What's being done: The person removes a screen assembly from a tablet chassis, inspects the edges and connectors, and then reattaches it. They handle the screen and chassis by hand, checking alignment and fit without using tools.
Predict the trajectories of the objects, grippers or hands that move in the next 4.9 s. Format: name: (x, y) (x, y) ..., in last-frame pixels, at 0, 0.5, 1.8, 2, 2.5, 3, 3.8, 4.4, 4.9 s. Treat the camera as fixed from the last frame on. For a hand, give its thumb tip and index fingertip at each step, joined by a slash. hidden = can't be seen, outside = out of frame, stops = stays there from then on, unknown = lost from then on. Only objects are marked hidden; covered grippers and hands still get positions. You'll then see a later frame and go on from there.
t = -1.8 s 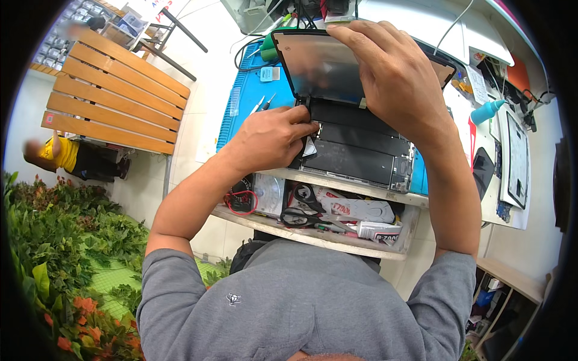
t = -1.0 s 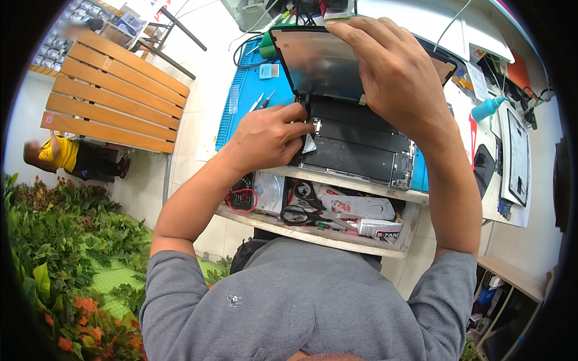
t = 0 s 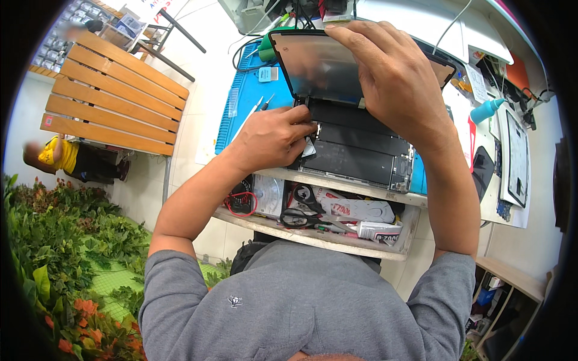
black tablet screen assembly: (343, 69) (341, 71) (363, 91) (361, 103) (353, 123) (361, 120) (369, 101) (371, 106) (360, 111)
green and black precision screwdriver: (266, 106) (266, 106) (266, 106) (266, 106) (266, 106) (266, 106) (266, 106) (254, 120) (231, 72)
left hand: (301, 138)/(311, 130) (266, 116)/(278, 110) (294, 99)/(298, 89) (294, 107)/(299, 98) (286, 116)/(303, 103) (266, 97)/(274, 83) (244, 125)/(239, 120) (259, 133)/(247, 131) (234, 77)/(232, 75)
right hand: (365, 57)/(330, 28) (374, 57)/(345, 26) (435, 116)/(433, 110) (436, 129)/(435, 118) (414, 140)/(407, 124) (414, 134)/(408, 123) (419, 123)/(420, 114) (417, 127)/(417, 119) (409, 128)/(408, 119)

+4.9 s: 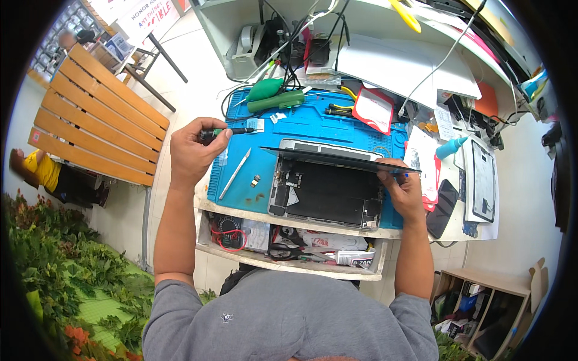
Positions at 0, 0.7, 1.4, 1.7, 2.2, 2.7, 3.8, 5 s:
black tablet screen assembly: (336, 160) (334, 168) (334, 168) (335, 168) (343, 162) (346, 155) stops
green and black precision screwdriver: (228, 132) (321, 89) (322, 89) (306, 88) (224, 118) (221, 125) (228, 124) (226, 126)
left hand: (227, 130)/(224, 127) (330, 107)/(329, 69) (330, 111)/(327, 65) (316, 108)/(307, 59) (233, 123)/(208, 99) (227, 130)/(205, 109) (235, 129)/(215, 105) (238, 129)/(211, 110)

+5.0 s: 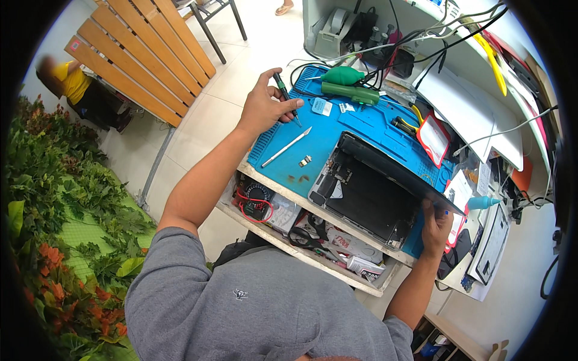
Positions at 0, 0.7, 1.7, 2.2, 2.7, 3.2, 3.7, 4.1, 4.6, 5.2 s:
black tablet screen assembly: (397, 170) (399, 168) (402, 170) (402, 170) (403, 169) (402, 168) (401, 155) stops
green and black precision screwdriver: (285, 95) (258, 105) (256, 106) (256, 106) (256, 106) (259, 105) (324, 147) (340, 151) (340, 152) (346, 162)
left hand: (303, 103)/(279, 74) (276, 110)/(250, 83) (271, 112)/(248, 84) (274, 113)/(248, 83) (275, 114)/(249, 83) (274, 111)/(248, 80) (330, 165)/(321, 120) (341, 171)/(346, 134) (342, 170)/(345, 134) (346, 174)/(358, 161)

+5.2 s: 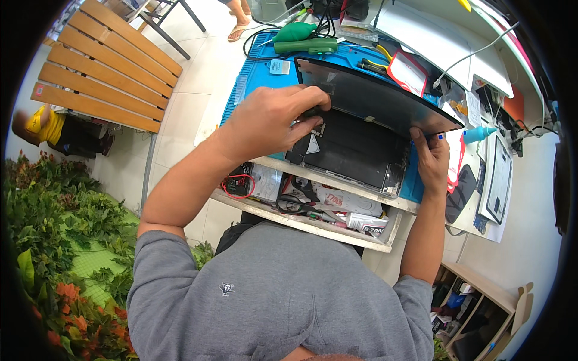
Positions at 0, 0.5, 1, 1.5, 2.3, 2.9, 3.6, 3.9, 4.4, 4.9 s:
green and black precision screwdriver: (312, 112) (310, 112) (307, 113) (298, 152) (265, 121) (250, 95) (300, 104) (299, 105) (307, 114) hidden
small white triangular pick: (312, 145) (312, 145) (312, 145) (313, 145) (279, 106) (278, 125) hidden hidden hidden hidden
left hand: (316, 125)/(324, 109) (318, 124)/(334, 102) (313, 131)/(327, 88) (306, 159)/(309, 139) (269, 115)/(275, 106) (264, 96)/(271, 90) (308, 121)/(302, 78) (308, 121)/(303, 79) (315, 125)/(322, 111) (306, 124)/(312, 116)

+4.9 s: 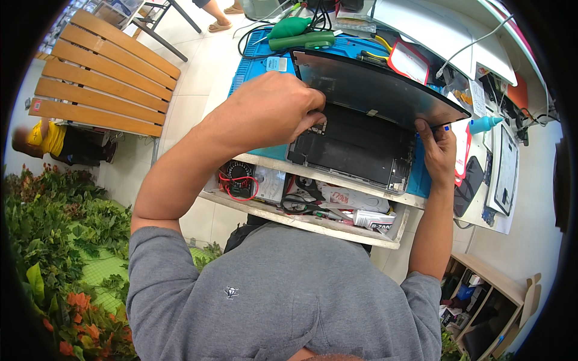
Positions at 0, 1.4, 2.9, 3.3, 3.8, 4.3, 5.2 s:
black tablet screen assembly: (377, 88) (368, 101) (354, 133) stops
left hand: (306, 122)/(312, 114) (280, 70)/(292, 83) (297, 122)/(290, 94) (299, 122)/(292, 93) (302, 123)/(299, 95) (303, 123)/(298, 96) (310, 99)/(305, 82)
right hand: (418, 123)/(416, 113) (428, 133)/(432, 123) (408, 157)/(410, 147) (409, 156)/(410, 147) (406, 156)/(412, 148) (379, 196)/(412, 148) (383, 195)/(411, 151)

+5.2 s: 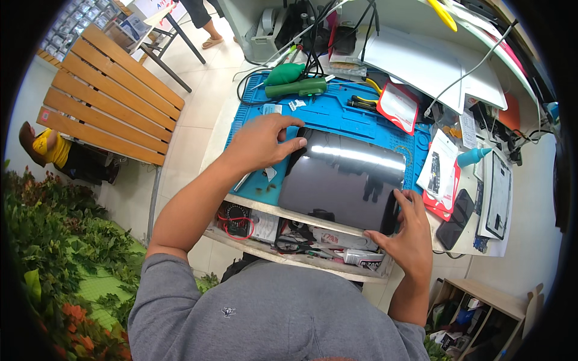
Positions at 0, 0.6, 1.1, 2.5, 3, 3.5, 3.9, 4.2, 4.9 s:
black tablet screen assembly: (343, 180) (342, 183) (342, 183) (342, 181) (343, 179) (346, 180) (347, 176) (353, 174) (345, 172)
tablet chassis with black battery: hidden hidden hidden hidden hidden (346, 183) (347, 180) (355, 175) (359, 165)
left hand: (302, 147)/(299, 129) (308, 142)/(317, 132) (306, 138)/(317, 134) (291, 176)/(284, 163) (293, 166)/(289, 162) (289, 164)/(288, 160) (294, 157)/(288, 141) (291, 135)/(291, 112) (299, 120)/(302, 96)
right hand: (371, 236)/(399, 193) (369, 238)/(398, 195) (370, 239)/(398, 194) (369, 236)/(401, 191) (396, 190)/(406, 183) (399, 183)/(403, 171) (397, 191)/(406, 168) (392, 215)/(415, 186) (355, 236)/(379, 217)

